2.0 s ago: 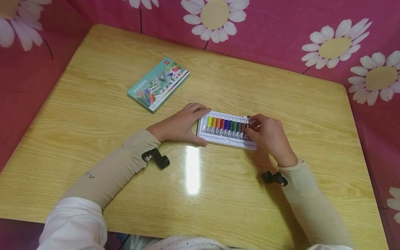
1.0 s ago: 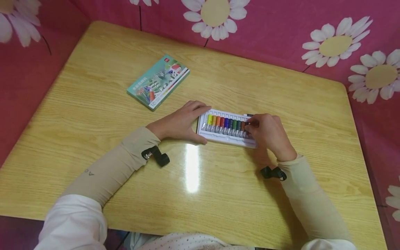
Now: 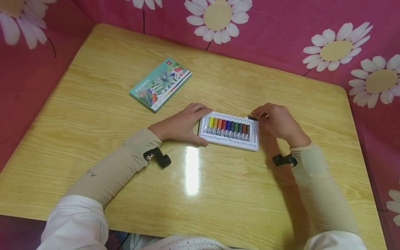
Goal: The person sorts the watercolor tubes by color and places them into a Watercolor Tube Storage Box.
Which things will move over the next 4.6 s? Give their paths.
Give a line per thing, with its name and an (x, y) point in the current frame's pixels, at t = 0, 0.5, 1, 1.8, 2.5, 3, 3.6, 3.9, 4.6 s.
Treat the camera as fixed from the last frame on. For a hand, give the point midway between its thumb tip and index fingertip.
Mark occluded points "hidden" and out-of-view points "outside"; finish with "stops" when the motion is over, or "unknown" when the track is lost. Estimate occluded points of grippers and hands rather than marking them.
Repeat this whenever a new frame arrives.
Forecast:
black watercolor tube: (253, 118) (254, 118) (260, 115) (253, 127) (252, 129) (252, 129) (252, 130) (252, 130) hidden
right hand: (256, 118) (254, 119) (256, 117) (250, 126) (250, 130) (253, 132) (248, 126) (241, 130) (236, 133)

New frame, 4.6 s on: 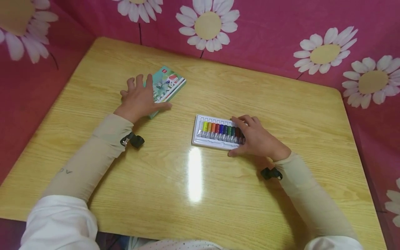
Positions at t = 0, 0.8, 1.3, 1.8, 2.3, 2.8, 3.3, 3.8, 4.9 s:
teal illustrated box sleeve: (156, 92) (157, 98) (165, 109) (179, 117) (182, 119) (184, 122) (188, 123) (191, 123) (192, 124)
white paint tube tray: (222, 134) (233, 130) (237, 129) (237, 127) (234, 130) (233, 131) (225, 130) stops
left hand: (166, 91) (160, 100) (169, 111) (179, 116) (182, 119) (184, 120) (187, 123) (190, 123) (192, 125)
right hand: (230, 136) (241, 134) (246, 133) (245, 132) (242, 133) (241, 134) (236, 134) (234, 133) (233, 134)

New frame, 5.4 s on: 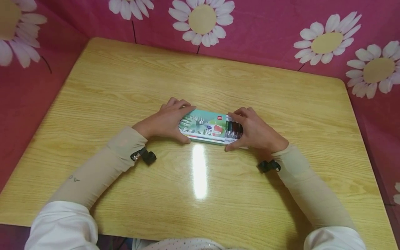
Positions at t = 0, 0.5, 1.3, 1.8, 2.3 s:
teal illustrated box sleeve: (198, 126) (203, 127) (211, 127) stops
left hand: (197, 125) (202, 125) (212, 125) (211, 127) (205, 125)
right hand: (228, 132) (228, 130) (218, 129) (224, 133) (231, 128)

